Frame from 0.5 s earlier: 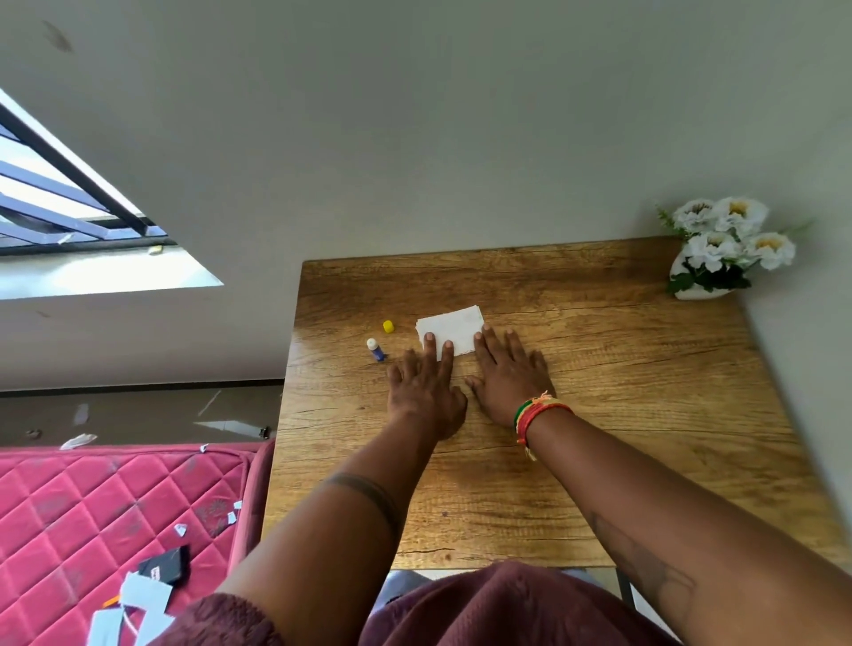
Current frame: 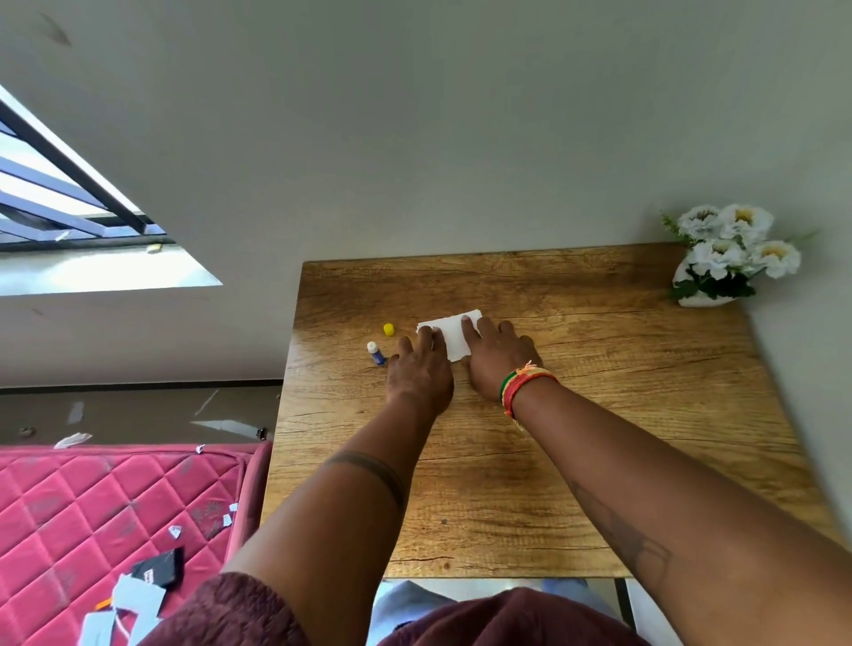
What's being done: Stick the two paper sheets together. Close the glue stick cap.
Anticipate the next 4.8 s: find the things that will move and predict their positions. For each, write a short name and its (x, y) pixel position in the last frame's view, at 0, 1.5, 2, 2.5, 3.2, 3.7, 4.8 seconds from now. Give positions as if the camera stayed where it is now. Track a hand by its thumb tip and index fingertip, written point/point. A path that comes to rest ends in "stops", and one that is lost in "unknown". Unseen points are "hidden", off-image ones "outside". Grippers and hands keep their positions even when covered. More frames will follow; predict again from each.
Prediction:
white paper sheets: (450, 334) (489, 326) stops
blue glue stick: (375, 353) (375, 353) (375, 353) (372, 317) (411, 280) (411, 276) (369, 330)
left hand: (439, 370)/(432, 328) (427, 373)/(427, 377) (370, 362)/(360, 348) (379, 322)/(380, 324) (420, 288)/(415, 293) (420, 283)/(414, 293) (374, 337)/(365, 337)
right hand: (470, 362)/(469, 318) (440, 358)/(445, 340) (394, 355)/(385, 341) (387, 336)/(381, 331) (422, 309)/(406, 304) (415, 306)/(410, 311) (386, 334)/(381, 316)

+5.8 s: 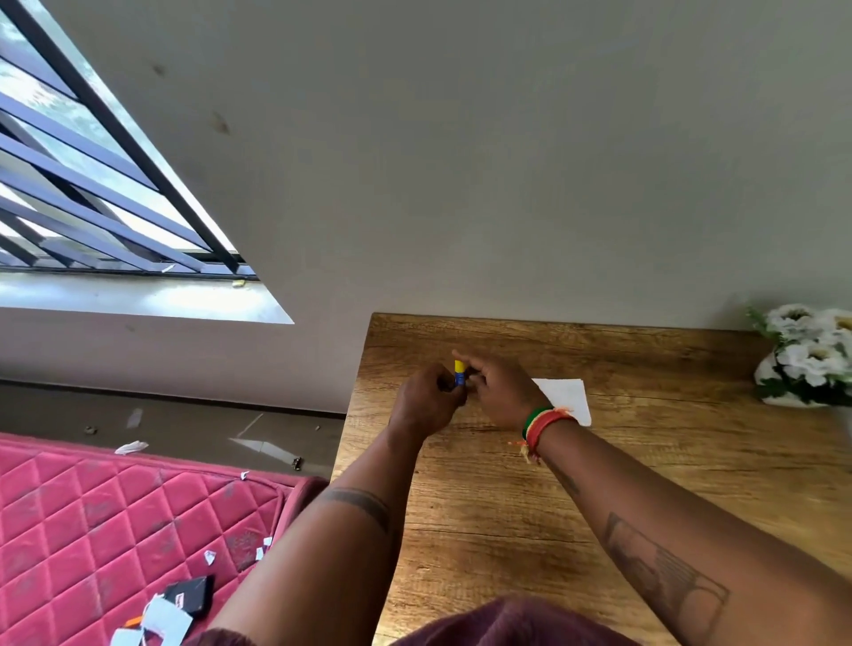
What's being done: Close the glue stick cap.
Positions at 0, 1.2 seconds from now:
blue glue stick: (459, 378) (494, 362)
yellow glue stick cap: (459, 366) (493, 350)
left hand: (465, 385)/(454, 389) (471, 368)/(474, 359)
right hand: (474, 379)/(456, 347) (491, 368)/(493, 360)

